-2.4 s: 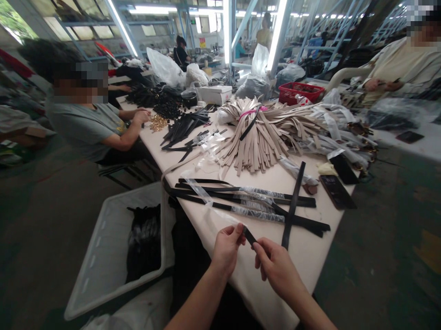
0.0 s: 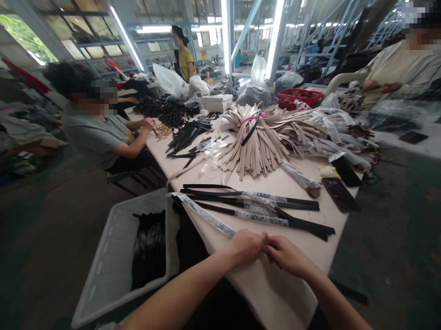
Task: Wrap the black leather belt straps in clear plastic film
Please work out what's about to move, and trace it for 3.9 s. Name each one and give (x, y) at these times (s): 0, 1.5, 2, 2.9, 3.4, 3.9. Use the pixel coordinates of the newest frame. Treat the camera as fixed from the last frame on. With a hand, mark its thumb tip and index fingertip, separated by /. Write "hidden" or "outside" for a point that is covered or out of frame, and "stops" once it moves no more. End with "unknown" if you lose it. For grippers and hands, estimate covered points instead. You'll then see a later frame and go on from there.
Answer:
black leather strap: (289, 261) (294, 250) (280, 244) (269, 234) (254, 226) (241, 227)
clear plastic film sleeve: (215, 222) (227, 226) (222, 228) (246, 228) (250, 225) (237, 225)
left hand: (259, 246)/(260, 241) (256, 244)/(261, 234) (243, 237)/(243, 234) (191, 207)/(189, 214) (196, 210)/(191, 210) (159, 217)/(158, 217)
right hand: (267, 247)/(272, 259) (283, 248)/(292, 256) (260, 243)/(265, 251) (257, 233)/(255, 227) (211, 227)/(212, 216) (216, 222)/(213, 225)

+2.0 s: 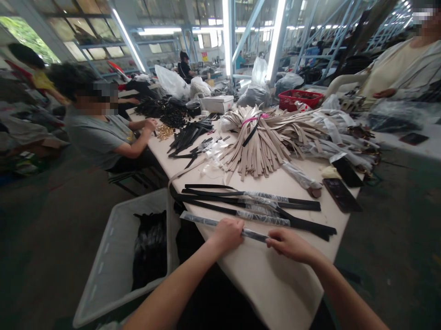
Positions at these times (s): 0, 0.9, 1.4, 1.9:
black leather strap: (283, 243) (271, 233) (256, 225) (244, 226)
clear plastic film sleeve: (224, 226) (248, 227) (253, 224) (240, 224)
left hand: (245, 236)/(245, 233) (193, 206)/(191, 213) (198, 209)/(193, 209) (163, 215)/(161, 216)
right hand: (263, 241)/(268, 250) (259, 232)/(257, 226) (213, 226)/(214, 215) (219, 221)/(216, 223)

